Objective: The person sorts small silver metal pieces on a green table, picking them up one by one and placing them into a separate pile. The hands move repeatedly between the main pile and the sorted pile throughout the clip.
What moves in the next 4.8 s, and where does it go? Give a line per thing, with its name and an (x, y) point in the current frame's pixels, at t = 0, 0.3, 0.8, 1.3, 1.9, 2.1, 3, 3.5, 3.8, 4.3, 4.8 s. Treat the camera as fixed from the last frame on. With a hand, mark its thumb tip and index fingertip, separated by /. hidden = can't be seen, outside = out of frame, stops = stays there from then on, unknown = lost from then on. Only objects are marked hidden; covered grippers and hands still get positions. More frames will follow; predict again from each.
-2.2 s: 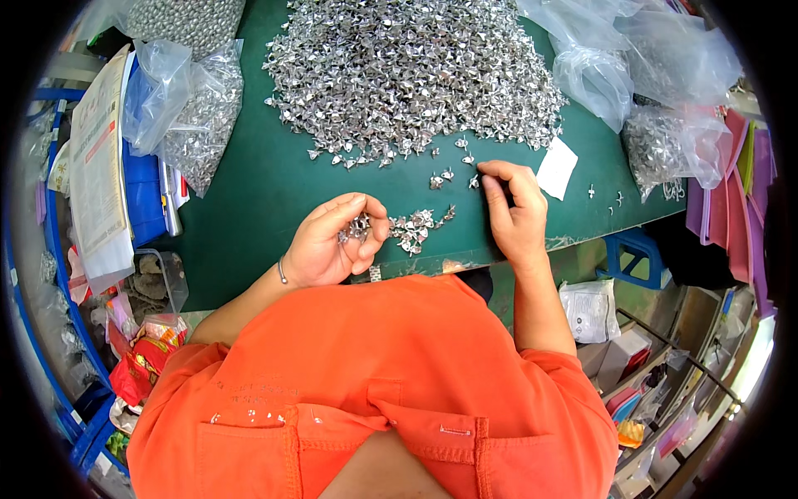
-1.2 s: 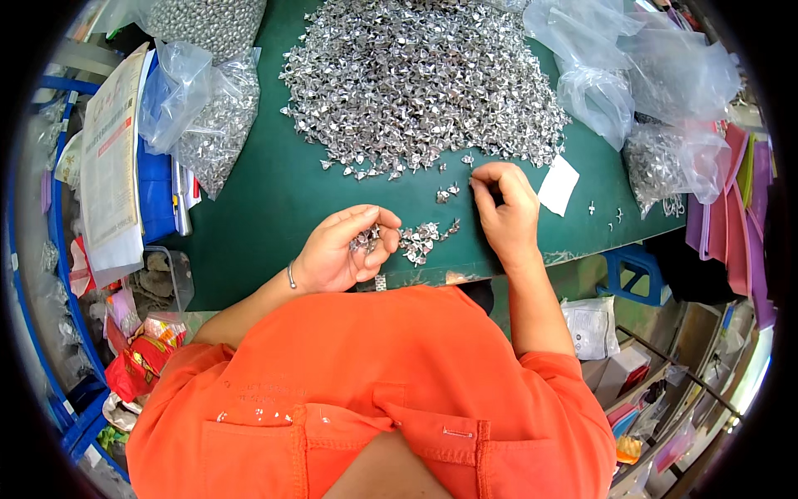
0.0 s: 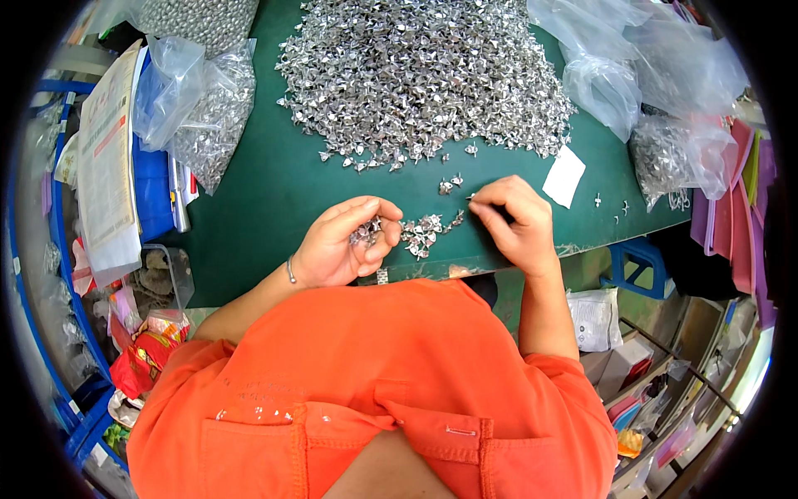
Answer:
small silver metal piece: (471, 150) (471, 150) (471, 150) (471, 150) (468, 168) (475, 172) (475, 172) (476, 182) (475, 190) hidden hidden
right hand: (481, 200)/(481, 196) (474, 179)/(473, 173) (478, 179)/(484, 172) (477, 186)/(480, 176) (479, 173)/(479, 169) (482, 170)/(483, 160) (498, 176)/(499, 163) (477, 188)/(483, 170) (488, 182)/(491, 171) (451, 186)/(453, 180) (461, 178)/(461, 172)

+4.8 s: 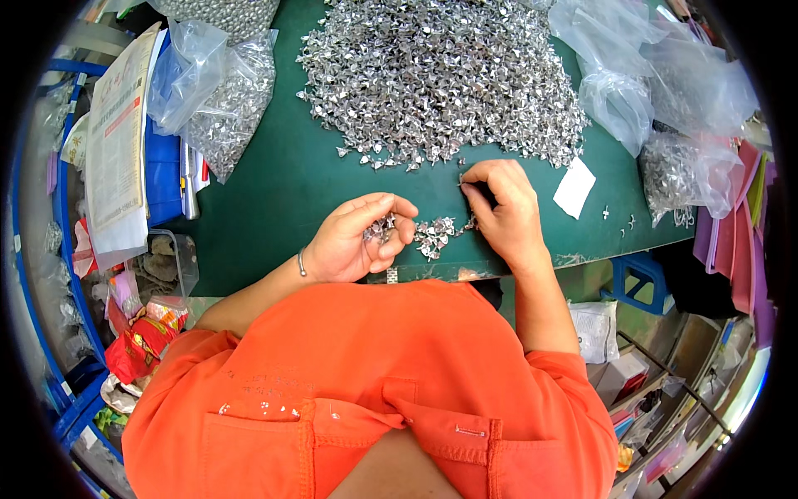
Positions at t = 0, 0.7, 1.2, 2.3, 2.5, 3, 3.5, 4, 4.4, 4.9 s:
small silver metal piece: hidden hidden hidden hidden hidden (480, 182) (479, 183) (470, 197) hidden hidden
right hand: (474, 183)/(474, 176) (458, 183)/(464, 175) (471, 174)/(466, 169) (477, 186)/(474, 178) (481, 211)/(465, 201) (501, 177)/(482, 162) (484, 186)/(489, 179) (481, 193)/(481, 187) (495, 196)/(496, 191) (473, 210)/(477, 202)

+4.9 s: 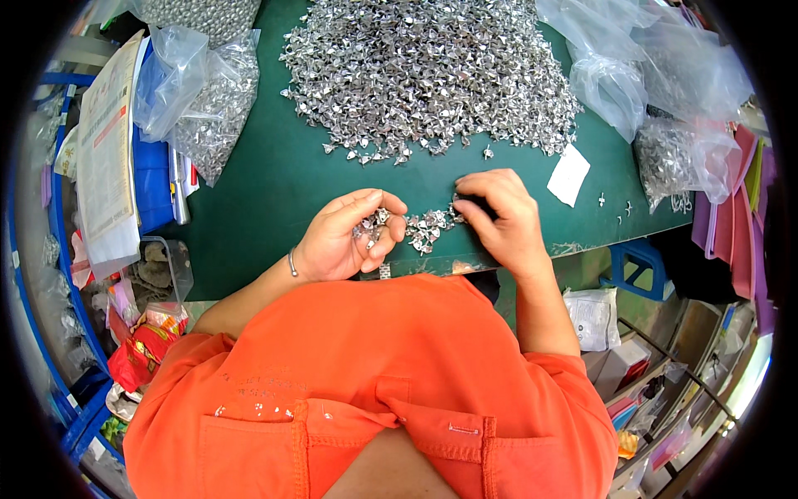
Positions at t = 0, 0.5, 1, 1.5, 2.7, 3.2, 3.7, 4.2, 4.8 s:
small silver metal piece: (487, 152) (487, 152) (483, 149) (463, 165) hidden hidden hidden hidden hidden
right hand: (464, 201)/(468, 194) (458, 195)/(457, 189) (492, 157)/(491, 152) (471, 172)/(473, 168) (486, 177)/(488, 172) (478, 198)/(478, 188) (488, 168)/(484, 160) (482, 168)/(481, 162) (495, 158)/(497, 150)

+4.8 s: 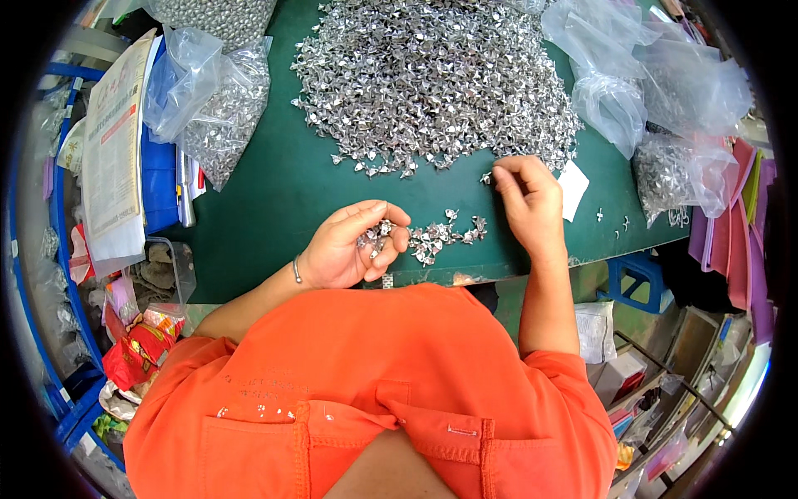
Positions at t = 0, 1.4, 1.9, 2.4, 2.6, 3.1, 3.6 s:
small silver metal piece: hidden (483, 179) (489, 189) (487, 189) (477, 203) (472, 215) (472, 215)
right hand: (498, 173)/(500, 166) (515, 169)/(507, 154) (502, 198)/(501, 193) (489, 195)/(499, 186) (485, 210)/(491, 202) (480, 187)/(481, 179) (506, 182)/(509, 175)

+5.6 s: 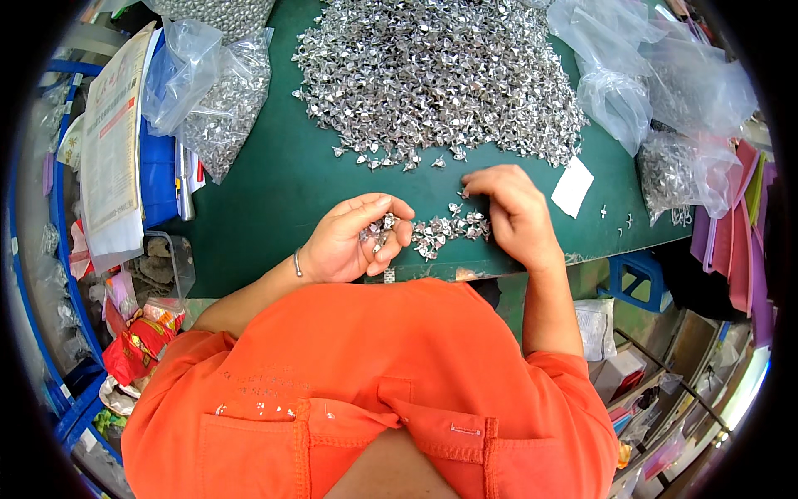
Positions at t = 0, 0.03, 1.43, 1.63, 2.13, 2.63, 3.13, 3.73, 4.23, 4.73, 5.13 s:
right hand: (496, 199)/(477, 189) (492, 203)/(470, 193) (487, 185)/(487, 179) (495, 190)/(496, 185) (528, 189)/(526, 180) (503, 195)/(501, 183) (502, 200)/(500, 193) (472, 178)/(475, 172) (489, 175)/(492, 166) (474, 188)/(480, 181) (481, 186)/(485, 177)

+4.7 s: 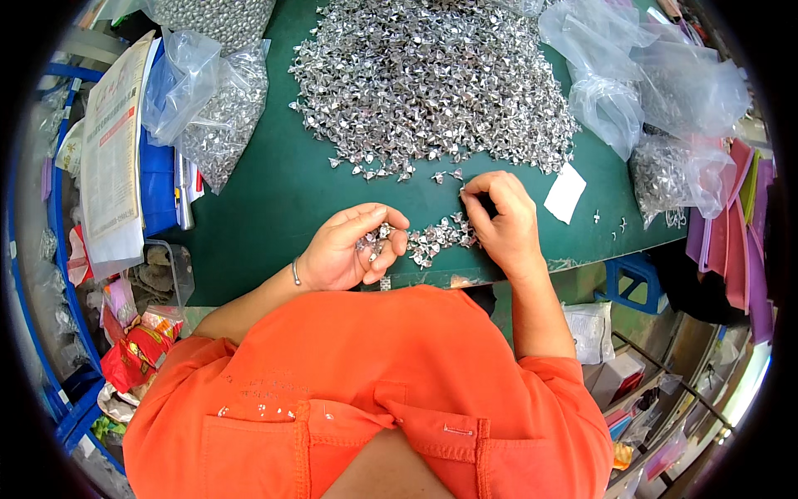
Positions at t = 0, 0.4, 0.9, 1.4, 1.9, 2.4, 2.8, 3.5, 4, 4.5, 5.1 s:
small silver metal piece: (456, 175) (456, 175) (456, 175) (453, 176) (463, 182) (461, 195) hidden hidden hidden hidden hidden
right hand: (468, 197)/(473, 190) (474, 195)/(478, 186) (500, 189)/(500, 183) (462, 178)/(463, 175) (469, 186)/(474, 178) (482, 208)/(479, 201) (457, 196)/(464, 189) (453, 192)/(453, 187) (494, 173)/(478, 154) (476, 188)/(473, 183) (473, 193)/(471, 181)

